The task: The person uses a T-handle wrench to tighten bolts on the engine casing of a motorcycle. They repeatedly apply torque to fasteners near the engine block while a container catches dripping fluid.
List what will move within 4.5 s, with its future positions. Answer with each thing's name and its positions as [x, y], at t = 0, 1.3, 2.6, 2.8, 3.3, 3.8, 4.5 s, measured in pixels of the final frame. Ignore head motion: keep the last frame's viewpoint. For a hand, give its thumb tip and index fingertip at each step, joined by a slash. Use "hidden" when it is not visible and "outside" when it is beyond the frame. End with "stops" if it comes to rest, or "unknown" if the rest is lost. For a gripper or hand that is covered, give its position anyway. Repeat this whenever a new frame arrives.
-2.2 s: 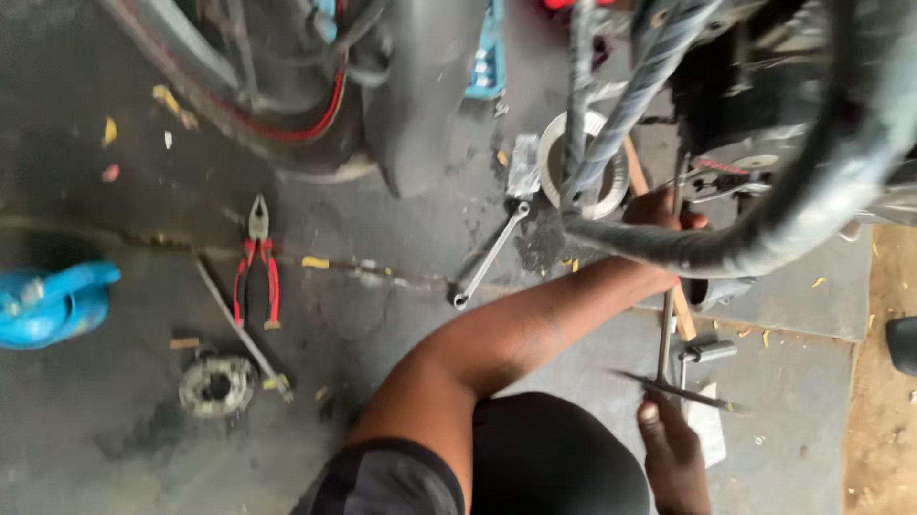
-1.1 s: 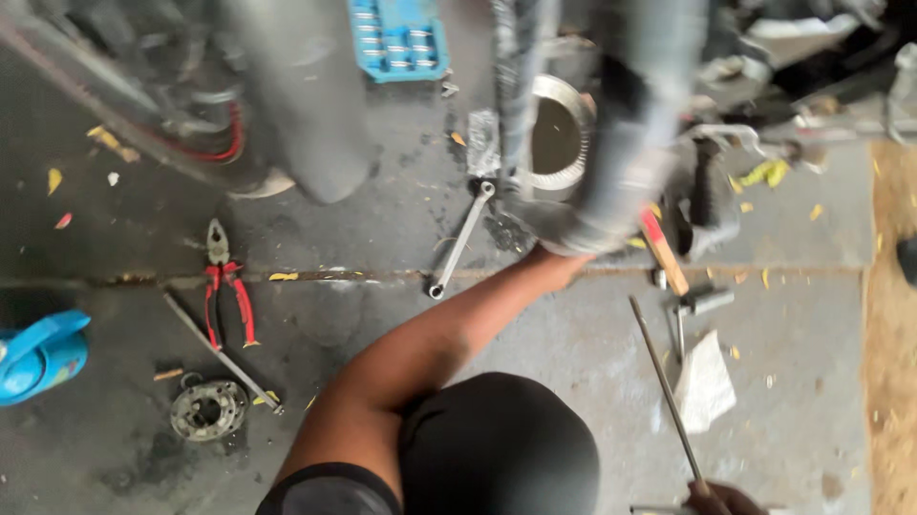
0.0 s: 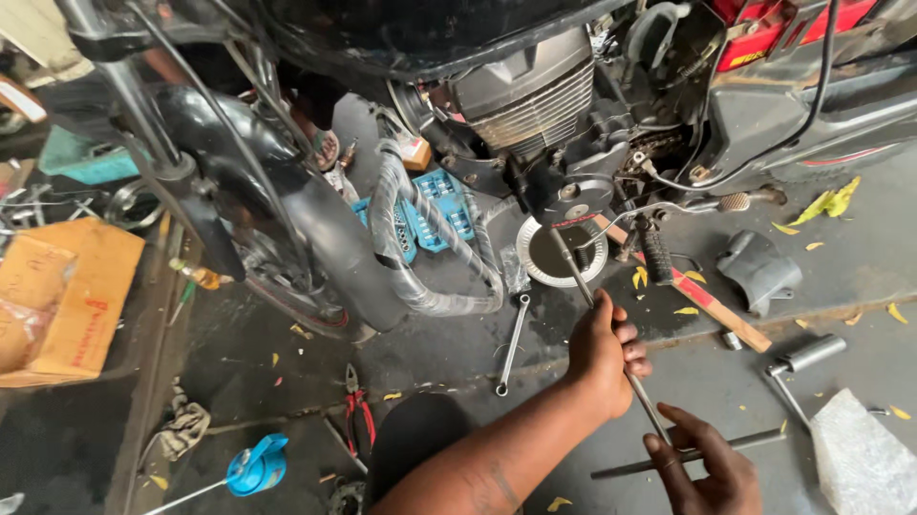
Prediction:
metal T-handle wrench: [625, 365] [670, 400] [696, 350] [685, 345] [684, 336] [682, 330] [680, 324]
left hand: [599, 286]/[616, 314] [667, 313]/[675, 348] [707, 316]/[705, 337] [699, 315]/[701, 330] [690, 295]/[695, 314] [688, 302]/[683, 312] [676, 307]/[670, 316]
right hand: [649, 439]/[669, 408] [658, 504]/[654, 461] [715, 425]/[688, 426] [717, 417]/[679, 417] [720, 392]/[676, 402] [724, 381]/[688, 397] [710, 355]/[689, 371]

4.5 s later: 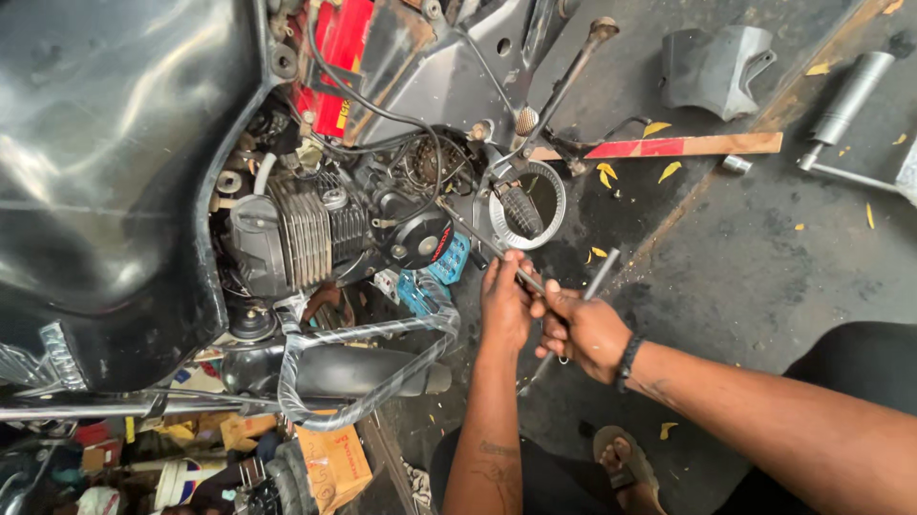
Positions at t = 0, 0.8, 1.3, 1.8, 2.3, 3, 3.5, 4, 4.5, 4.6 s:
metal T-handle wrench: [516, 270] [507, 263] [511, 270] [511, 263] [487, 322] [477, 299] [493, 283] [484, 286] [474, 287] [463, 291]
left hand: [509, 253]/[518, 257] [503, 250]/[511, 253] [507, 253]/[514, 255] [512, 246]/[516, 250] [474, 279]/[480, 282] [457, 262]/[472, 264] [469, 247]/[485, 246] [465, 252]/[481, 251] [455, 254]/[467, 254] [441, 256]/[451, 257]
right hand: [550, 281]/[538, 313] [523, 289]/[530, 309] [523, 296]/[535, 317] [524, 283]/[525, 303] [519, 360]/[520, 381] [518, 333]/[508, 354] [525, 313]/[515, 332] [523, 314]/[512, 336] [520, 329]/[514, 345] [510, 326]/[501, 345]

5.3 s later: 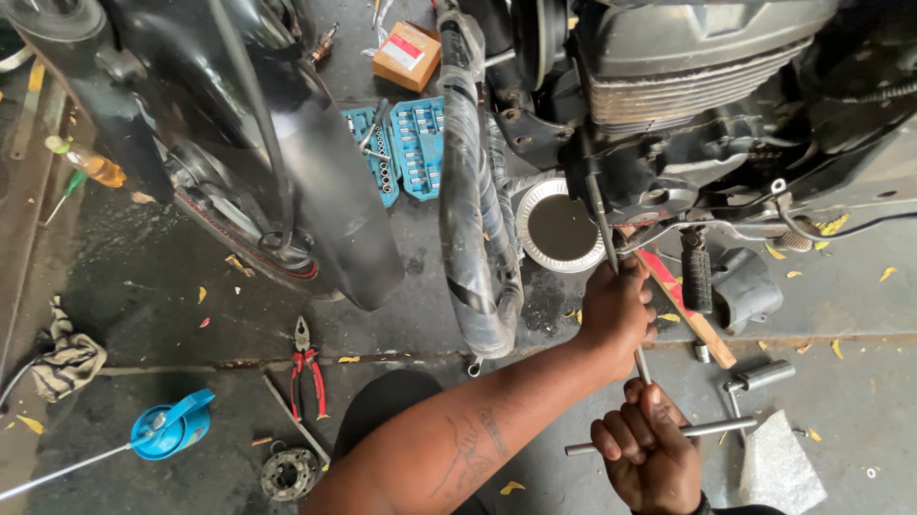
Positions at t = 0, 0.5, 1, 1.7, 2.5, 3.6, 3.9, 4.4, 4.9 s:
metal T-handle wrench: [626, 312] [616, 312] [628, 309] [631, 309] [634, 317] [627, 333] [624, 332] [616, 337] [646, 399]
left hand: [638, 264]/[640, 274] [628, 271]/[635, 302] [644, 263]/[643, 293] [645, 266]/[644, 290] [644, 268]/[647, 297] [627, 260]/[633, 290] [626, 258]/[631, 284] [585, 249]/[610, 269] [567, 215]/[566, 224]
right hand: [661, 391]/[634, 397] [623, 419]/[643, 396] [620, 457]/[653, 410] [603, 484]/[641, 435] [636, 468]/[685, 427] [632, 487]/[666, 447] [620, 500]/[655, 455] [634, 511]/[658, 430] [734, 499]/outside

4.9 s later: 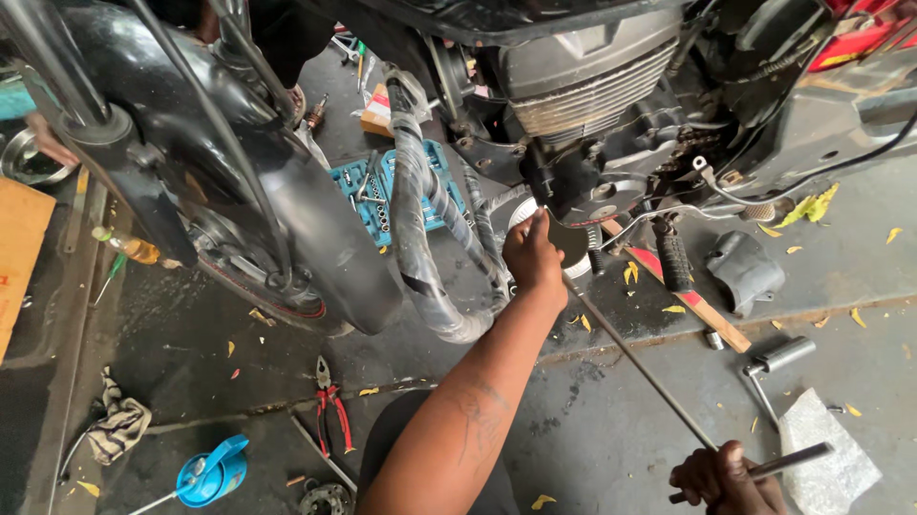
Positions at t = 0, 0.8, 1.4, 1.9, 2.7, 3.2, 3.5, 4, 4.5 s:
metal T-handle wrench: [640, 369] [677, 416] [669, 439] [663, 435] [654, 430] [664, 432] [661, 435] [650, 433] [646, 431]
small metal bolts: hidden hidden hidden hidden [657, 242] [636, 257] [640, 266] [623, 269] [632, 268]
left hand: [540, 210]/[543, 219] [556, 177]/[543, 191] [539, 178]/[536, 194] [571, 199]/[576, 208] [649, 245]/[663, 229] [623, 217]/[674, 233] [636, 227]/[681, 237] [629, 243]/[659, 237] [634, 244]/[663, 248]
right hand: [740, 455]/[726, 487] [761, 486]/outside [744, 492]/outside unknown

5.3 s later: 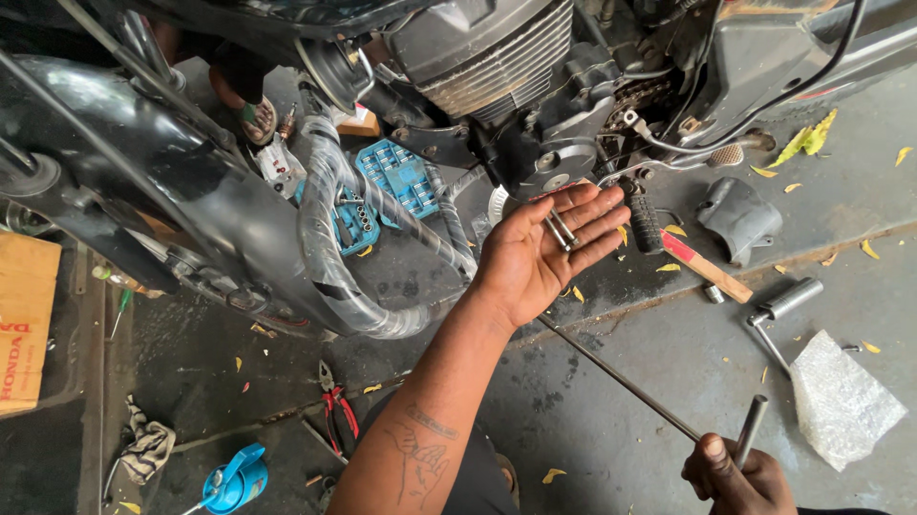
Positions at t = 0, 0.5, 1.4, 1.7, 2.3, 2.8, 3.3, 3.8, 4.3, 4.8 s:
metal T-handle wrench: [638, 391] [682, 350] [639, 314] [610, 311] [573, 307] [570, 308] [570, 291] [581, 285] [599, 288] [597, 291]
small metal bolts: [560, 232] [521, 225] hidden hidden hidden hidden hidden hidden hidden hidden
left hand: [547, 195]/[591, 193] [516, 195]/[539, 192] [521, 196]/[538, 203] [509, 197]/[527, 202] [512, 183]/[529, 187] [514, 184]/[531, 192] [508, 197]/[542, 216] [557, 245]/[582, 284] [549, 238]/[575, 271] [548, 231]/[574, 256]
right hand: [712, 432]/[700, 477] [775, 424]/[766, 479] [744, 388]/[741, 440] [694, 392]/[672, 414] [611, 388]/[595, 411] [604, 390]/[594, 418] [591, 362]/[618, 391] [584, 407]/[586, 401] [657, 411]/[678, 387] [664, 394]/[668, 399]

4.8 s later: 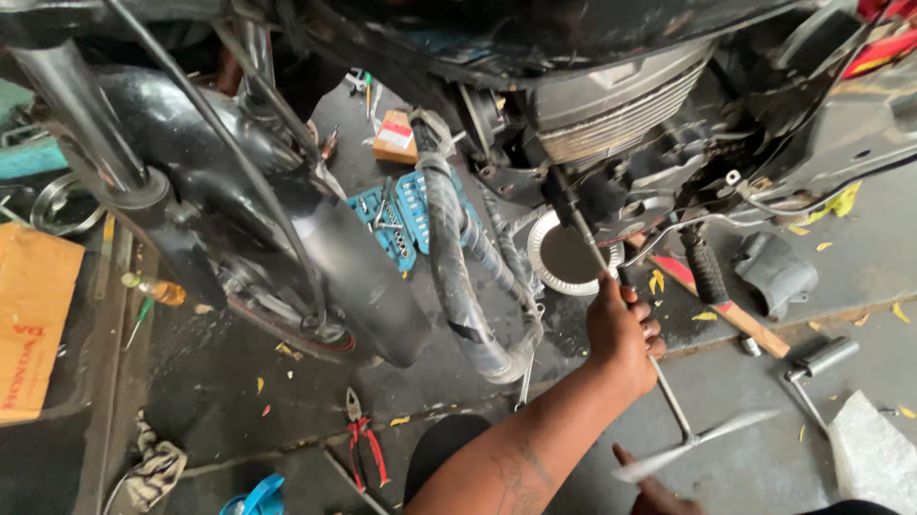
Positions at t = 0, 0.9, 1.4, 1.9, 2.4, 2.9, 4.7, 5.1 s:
metal T-handle wrench: [635, 335] [636, 341] [596, 352] [644, 365] [704, 382] [625, 341] hidden [703, 342]
left hand: [601, 271]/[627, 299] [600, 265]/[620, 289] [572, 268]/[582, 273] [545, 221]/[567, 230] [688, 283]/[687, 290] [604, 267]/[610, 279] [842, 202]/[854, 217] [690, 260]/[689, 265]
right hand: [691, 446]/[691, 451] [702, 460]/[716, 452] [709, 498]/[717, 493] outside/[748, 513] outside/[717, 485] [668, 471]/[673, 465] [906, 461]/[902, 420] [727, 424]/[707, 398]

